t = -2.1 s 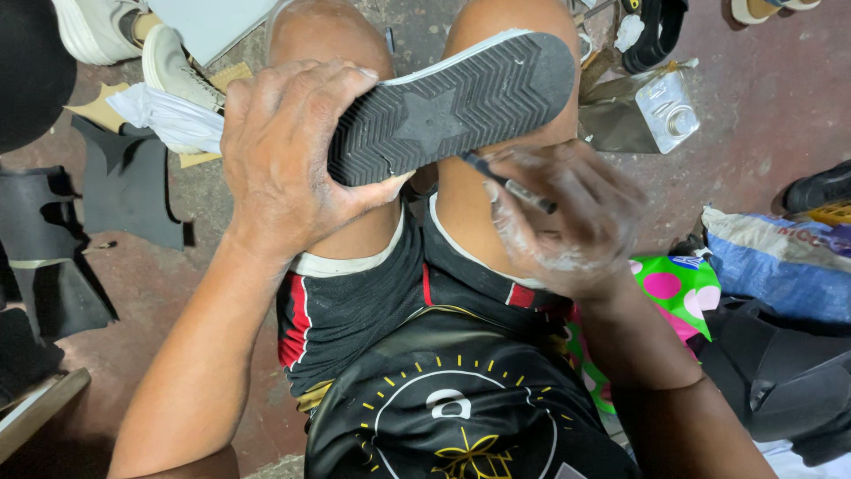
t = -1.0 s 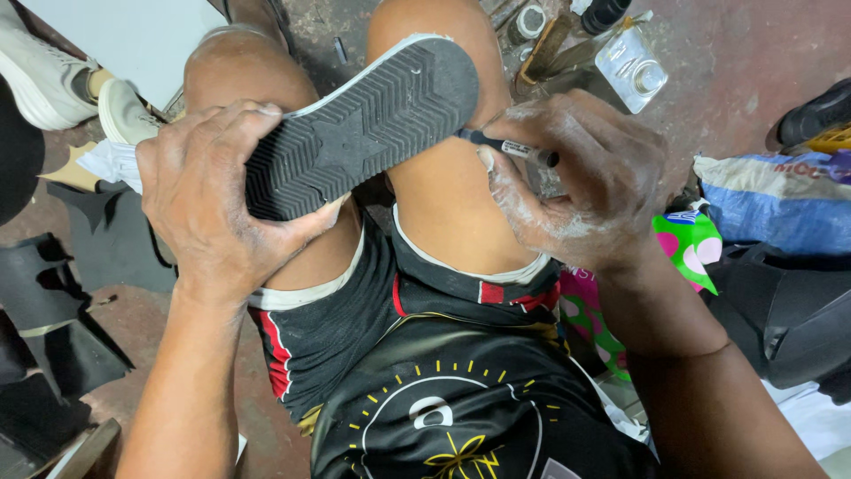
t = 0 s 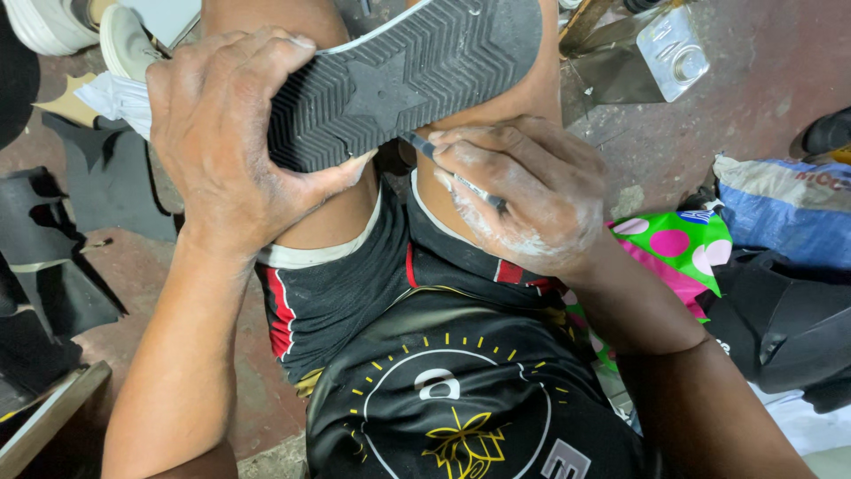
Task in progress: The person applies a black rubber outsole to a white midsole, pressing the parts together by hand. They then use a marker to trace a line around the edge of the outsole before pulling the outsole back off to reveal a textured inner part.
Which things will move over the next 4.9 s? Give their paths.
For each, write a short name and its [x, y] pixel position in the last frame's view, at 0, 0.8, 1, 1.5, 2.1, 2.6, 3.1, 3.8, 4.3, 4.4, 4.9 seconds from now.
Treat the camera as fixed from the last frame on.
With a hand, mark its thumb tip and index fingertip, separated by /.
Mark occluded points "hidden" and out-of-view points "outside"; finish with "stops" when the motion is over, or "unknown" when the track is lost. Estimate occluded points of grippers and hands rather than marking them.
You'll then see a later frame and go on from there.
black marker pen: [452, 170] [551, 133] [562, 126] [580, 97] [634, 18] outside outside [394, 18] outside outside outside
white foam midsole: [352, 44] [344, 44] [344, 48] [343, 46] [336, 47] [369, 64] [342, 55] [345, 60] [356, 61] [362, 59] [363, 60]
black rubber outsole heel piece with star tread: [432, 67] [422, 66] [421, 65] [415, 65] [408, 67] [436, 97] [378, 99] [385, 104] [417, 93] [430, 90] [437, 84]
black rubber outsole forefoot piece with zigzag tread: [289, 130] [284, 125] [283, 127] [279, 123] [278, 123] [311, 133] stops
left hand: [341, 165]/[295, 64] [341, 154]/[295, 72] [339, 151]/[294, 76] [348, 150]/[298, 66] [361, 147]/[294, 60] [368, 155]/[309, 63] [360, 152]/[309, 57] [365, 153]/[310, 64] [366, 152]/[310, 61] [369, 153]/[310, 60] [370, 160]/[307, 64]
right hand: [448, 173]/[451, 152] [538, 141]/[557, 112] [556, 131]/[569, 106] [594, 110]/[592, 76] [640, 38]/[636, 10] outside [398, 41]/outside [401, 46]/[368, 1] [457, 18]/outside [477, 12]/outside outside

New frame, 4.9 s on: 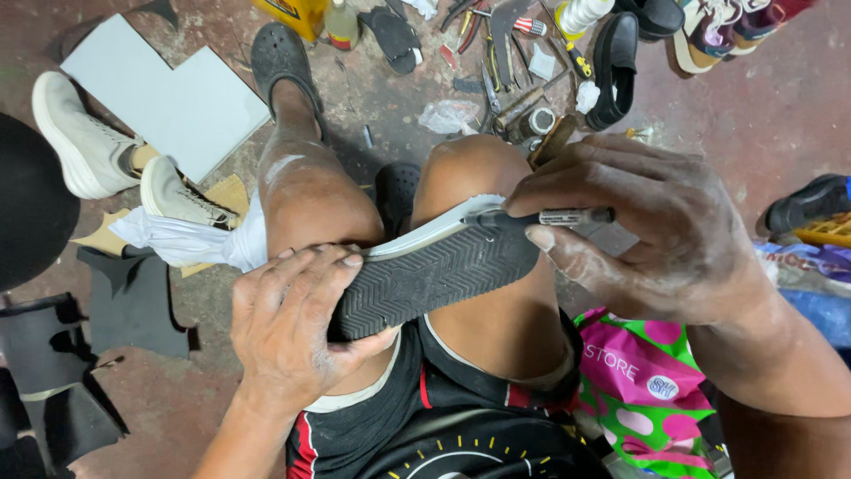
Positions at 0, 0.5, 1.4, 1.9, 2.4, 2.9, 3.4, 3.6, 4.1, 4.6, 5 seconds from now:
black marker pen: [543, 217] [455, 232] [526, 214] [568, 210] [581, 247] [580, 296] [565, 307] [560, 315] [506, 340] [456, 352] [470, 342]
white foam midsole: [392, 246] [384, 251] [395, 247] [392, 247] [382, 251] [377, 252] [368, 241] [374, 237] [377, 235] [376, 238] [381, 232]
black rubber outsole heel piece with star tread: [455, 263] [441, 277] [451, 268] [448, 268] [429, 270] [432, 263] [435, 245] [443, 242] [448, 246] stops
black rubber outsole forefoot piece with zigzag tread: [350, 311] [353, 316] [350, 310] [341, 314] [327, 320] [328, 316] [318, 306] [324, 300] [329, 299] stops
left hand: [397, 322]/[349, 261] [392, 326]/[353, 263] [395, 322]/[349, 262] [394, 318]/[343, 264] [387, 321]/[335, 268] [390, 321]/[336, 269] [384, 310]/[331, 259] [380, 310]/[336, 259] [369, 313]/[331, 260] stops
right hand: [535, 241]/[530, 203] [452, 252]/[448, 218] [512, 231]/[520, 200] [559, 223]/[558, 193] [569, 253]/[579, 228] [565, 286]/[584, 273] [556, 293]/[568, 289] [547, 299]/[557, 296] [496, 324]/[500, 320] [451, 348]/[445, 337] [472, 356]/[478, 330]

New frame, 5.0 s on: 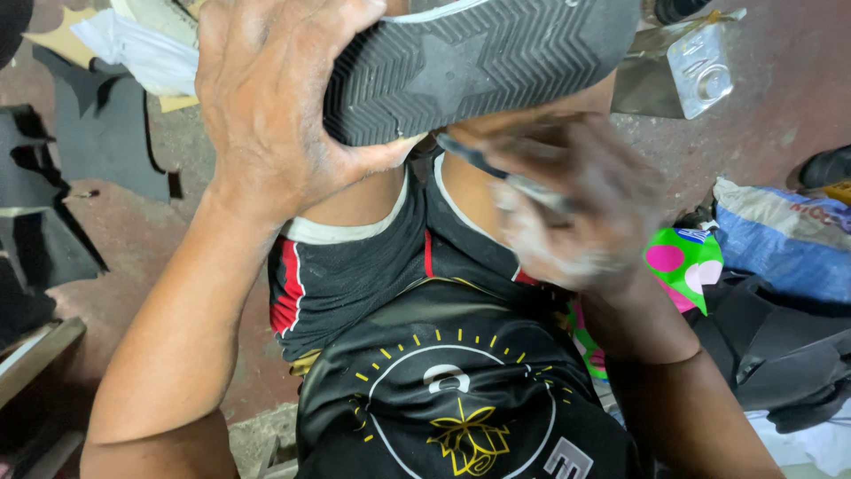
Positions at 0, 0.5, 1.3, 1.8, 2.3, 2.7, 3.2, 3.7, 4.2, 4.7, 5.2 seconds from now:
black marker pen: [505, 173] [499, 96] outside outside [412, 4] [460, 70] [498, 105] [482, 164] [479, 199] [502, 190] [497, 202]
white foam midsole: [419, 15] [415, 35] [413, 47] hidden hidden hidden [377, 50] [332, 89] [299, 140] [343, 185] [346, 190]
black rubber outsole heel piece with star tread: [503, 56] [498, 67] [485, 103] [485, 100] [487, 136] [484, 208] [481, 211] [463, 268] [448, 297] [461, 282] [445, 290]
black rubber outsole forefoot piece with zigzag tread: [347, 100] [352, 115] [360, 129] [358, 141] [352, 152] [361, 191] [373, 134] [352, 169] [352, 204] [389, 162] [393, 165]
left hand: [384, 142]/[358, 27] [400, 146]/[361, 34] [405, 163]/[365, 33] [398, 173]/[360, 35] [391, 193]/[382, 49] [382, 236]/[428, 103] [389, 263]/[382, 70] [229, 138]/[304, 75] [235, 151]/[329, 151] [306, 189]/[378, 144] [318, 203]/[441, 158]
right hand: [503, 192]/[520, 157] outside [460, 71]/outside [396, 89]/[445, 10] [396, 103]/[456, 36] [424, 145]/[469, 123] [442, 152]/[509, 140] [428, 201]/[487, 192] [424, 233]/[483, 228] [444, 215]/[497, 223] [444, 216]/[491, 231]

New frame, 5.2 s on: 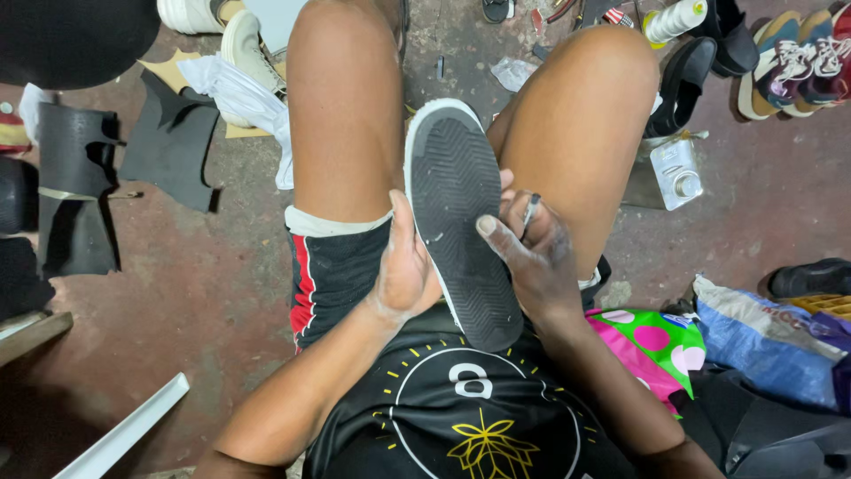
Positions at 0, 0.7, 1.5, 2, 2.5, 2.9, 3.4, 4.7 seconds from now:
black marker pen: [529, 216] [591, 169] [569, 110] [589, 123] [631, 130] [662, 124] [738, 175] hidden
white foam midsole: [411, 186] [431, 188] [450, 200] [458, 211] [465, 218] [461, 215] [503, 141] [409, 171]
black rubber outsole heel piece with star tread: [476, 283] [481, 289] [492, 284] [493, 292] [498, 302] [495, 311] [497, 288] [473, 193]
black rubber outsole forefoot piece with zigzag tread: [452, 173] [474, 178] [496, 180] [507, 191] [520, 208] [511, 219] [490, 198] [411, 78]
left hand: [390, 189]/[489, 176] [409, 201]/[508, 212] [429, 220]/[526, 228] [438, 234]/[529, 231] [449, 242]/[532, 240] [445, 255]/[526, 251] [433, 236]/[525, 252] [367, 145]/[449, 120]
right hand: [484, 221]/[521, 239] [523, 189]/[572, 186] [502, 143]/[561, 143] [512, 142]/[576, 153] [535, 158]/[601, 166] [612, 134]/[620, 141] outside/[723, 167] [453, 241]/[485, 163]

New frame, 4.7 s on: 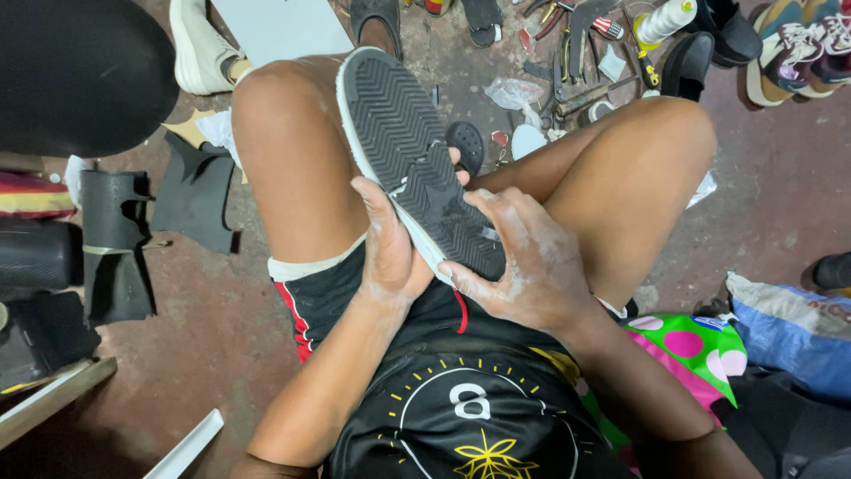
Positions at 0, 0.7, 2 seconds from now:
white foam midsole: [396, 206] [372, 172] [388, 174]
black rubber outsole heel piece with star tread: [460, 221] [500, 178] [462, 86]
black rubber outsole forefoot piece with zigzag tread: [390, 117] [325, 90] [393, 110]
left hand: [353, 187]/[433, 151] [298, 151]/[386, 128] [334, 146]/[412, 149]
right hand: [445, 269]/[467, 193] [555, 182]/[499, 155] [470, 108]/[444, 100]

